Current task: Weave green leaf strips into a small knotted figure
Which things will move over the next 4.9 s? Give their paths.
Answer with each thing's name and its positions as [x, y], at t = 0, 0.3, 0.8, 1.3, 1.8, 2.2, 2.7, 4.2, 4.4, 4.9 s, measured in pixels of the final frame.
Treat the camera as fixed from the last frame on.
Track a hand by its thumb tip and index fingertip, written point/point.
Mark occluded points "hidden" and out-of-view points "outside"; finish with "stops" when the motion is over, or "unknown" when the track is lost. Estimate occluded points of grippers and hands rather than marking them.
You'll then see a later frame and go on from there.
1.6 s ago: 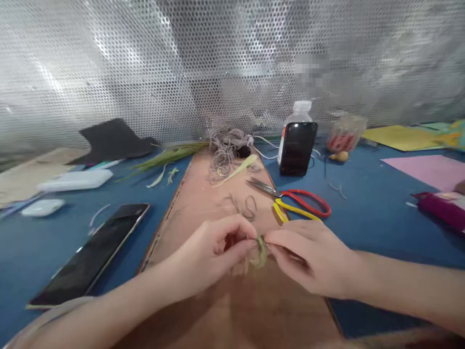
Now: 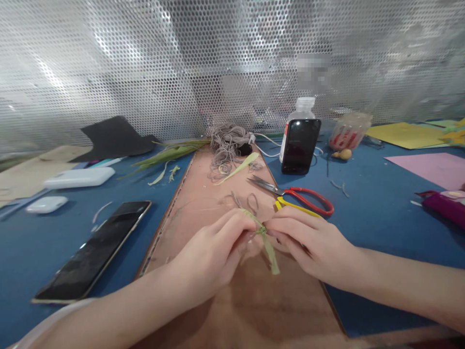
knotted green leaf strips: [262, 231] [262, 239] [263, 246] [266, 249] [258, 229] [261, 237] [262, 232] [261, 241] [261, 242] [265, 242]
left hand: [245, 237]/[256, 236] [251, 243]/[263, 245] [247, 253]/[257, 251] [251, 253]/[262, 243] [246, 221]/[250, 228] [251, 236]/[253, 233] [243, 230]/[256, 229] [246, 240]/[253, 245] [247, 244]/[256, 246] [247, 243]/[257, 250]
right hand: [279, 229]/[264, 233] [277, 241]/[264, 244] [280, 253]/[271, 257] [284, 247]/[275, 253] [293, 219]/[278, 220] [272, 242]/[266, 242] [275, 236]/[270, 240] [277, 239]/[252, 229] [271, 240]/[257, 238] [279, 242]/[275, 248]

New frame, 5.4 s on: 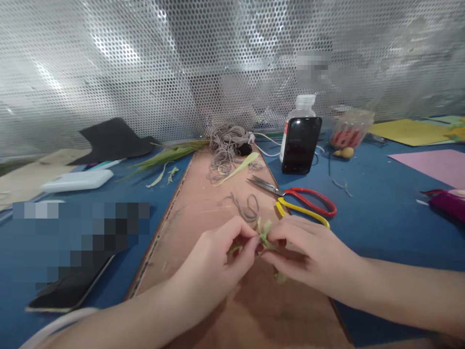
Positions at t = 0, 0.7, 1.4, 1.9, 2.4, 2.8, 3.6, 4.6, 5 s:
knotted green leaf strips: [263, 238] [265, 238] [266, 238] [258, 230] [260, 237] [259, 234] [253, 229] [260, 240] [259, 238]
left hand: [253, 239]/[257, 250] [250, 247]/[258, 253] [251, 240]/[261, 223] [253, 237]/[265, 221] [260, 245]/[267, 221] [258, 242]/[265, 224] [258, 234]/[263, 215] [256, 244]/[263, 224] [259, 241]/[259, 235]
right hand: [268, 249]/[277, 253] [278, 244]/[270, 248] [279, 241]/[278, 247] [274, 242]/[266, 240] [277, 241]/[258, 235] [274, 249]/[261, 235] [277, 244]/[257, 220] [264, 239]/[267, 249] [264, 242]/[269, 248]

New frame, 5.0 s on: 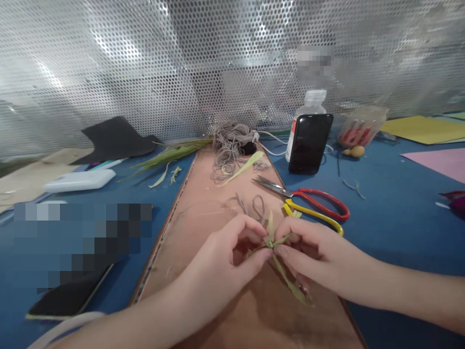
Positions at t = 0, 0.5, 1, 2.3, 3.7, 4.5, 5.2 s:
left hand: [270, 248]/[270, 242] [270, 248]/[273, 245] [269, 248]/[273, 241] [268, 246]/[265, 227] [276, 255]/[273, 236] [262, 230]/[265, 243] [263, 243]/[267, 253]
right hand: [275, 249]/[281, 256] [283, 249]/[301, 268] [286, 246]/[306, 269] [292, 241]/[274, 222] [289, 246]/[282, 250] [283, 246]/[278, 245] [286, 251]/[278, 258]

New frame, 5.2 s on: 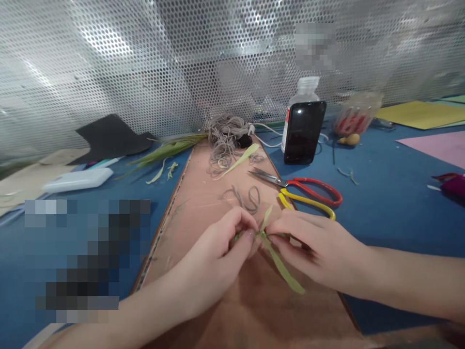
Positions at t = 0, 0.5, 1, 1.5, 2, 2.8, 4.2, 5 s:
left hand: [255, 229]/[260, 238] [255, 225]/[259, 231] [264, 226]/[261, 236] [264, 224]/[259, 237] [261, 223]/[260, 232] [254, 219]/[255, 227] [254, 228]/[254, 232] [258, 228]/[260, 231]
right hand: [278, 236]/[270, 242] [277, 239]/[270, 244] [271, 256]/[267, 254] [275, 247]/[269, 249] [276, 246]/[271, 250] [276, 240]/[266, 241] [277, 249]/[276, 259] [276, 238]/[271, 249]

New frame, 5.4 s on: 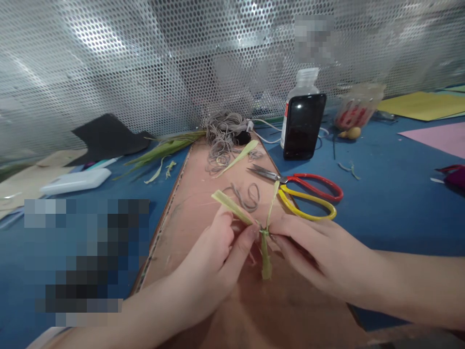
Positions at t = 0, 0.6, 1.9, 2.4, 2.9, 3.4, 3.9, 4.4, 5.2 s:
knotted green leaf strips: [264, 233] [265, 233] [273, 217] [271, 218] [268, 220] [268, 219] [270, 223] [266, 221] [262, 223]
left hand: [256, 224]/[257, 230] [261, 225]/[262, 226] [229, 202]/[260, 220] [259, 215]/[260, 227] [273, 243]/[270, 240] [267, 228]/[258, 236] [277, 238]/[264, 236] [269, 229]/[258, 230] [269, 236]/[259, 228]
right hand: [281, 237]/[272, 243] [279, 241]/[285, 254] [286, 221]/[271, 221] [285, 222]/[271, 223] [281, 222]/[268, 228] [275, 226]/[275, 234] [277, 229]/[282, 240] [278, 227]/[274, 234] [275, 258]/[261, 263]

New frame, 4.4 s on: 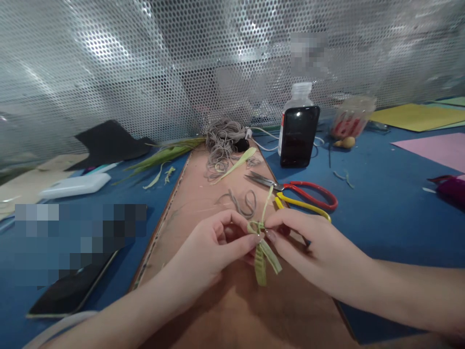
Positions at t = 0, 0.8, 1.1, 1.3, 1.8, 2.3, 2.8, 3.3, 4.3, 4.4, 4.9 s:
knotted green leaf strips: [260, 229] [256, 230] [255, 232] [253, 229] [256, 227] [257, 229] [256, 231] [254, 229] [245, 223] [245, 223] [250, 230]
left hand: [263, 236]/[252, 238] [262, 244]/[253, 236] [265, 243]/[254, 239] [258, 234]/[250, 232] [258, 235]/[254, 233] [266, 244]/[256, 234] [267, 247]/[262, 229] [263, 237]/[255, 226] [254, 229]/[251, 220] [253, 230]/[251, 223] [259, 240]/[257, 235]
right hand: [272, 235]/[268, 242] [268, 266]/[255, 272] [268, 263]/[258, 269] [265, 240]/[263, 241] [265, 235]/[268, 242] [266, 232]/[266, 235] [271, 234]/[266, 239] [264, 226]/[272, 222] [272, 244]/[259, 248] [270, 242]/[257, 247] [263, 230]/[260, 231]

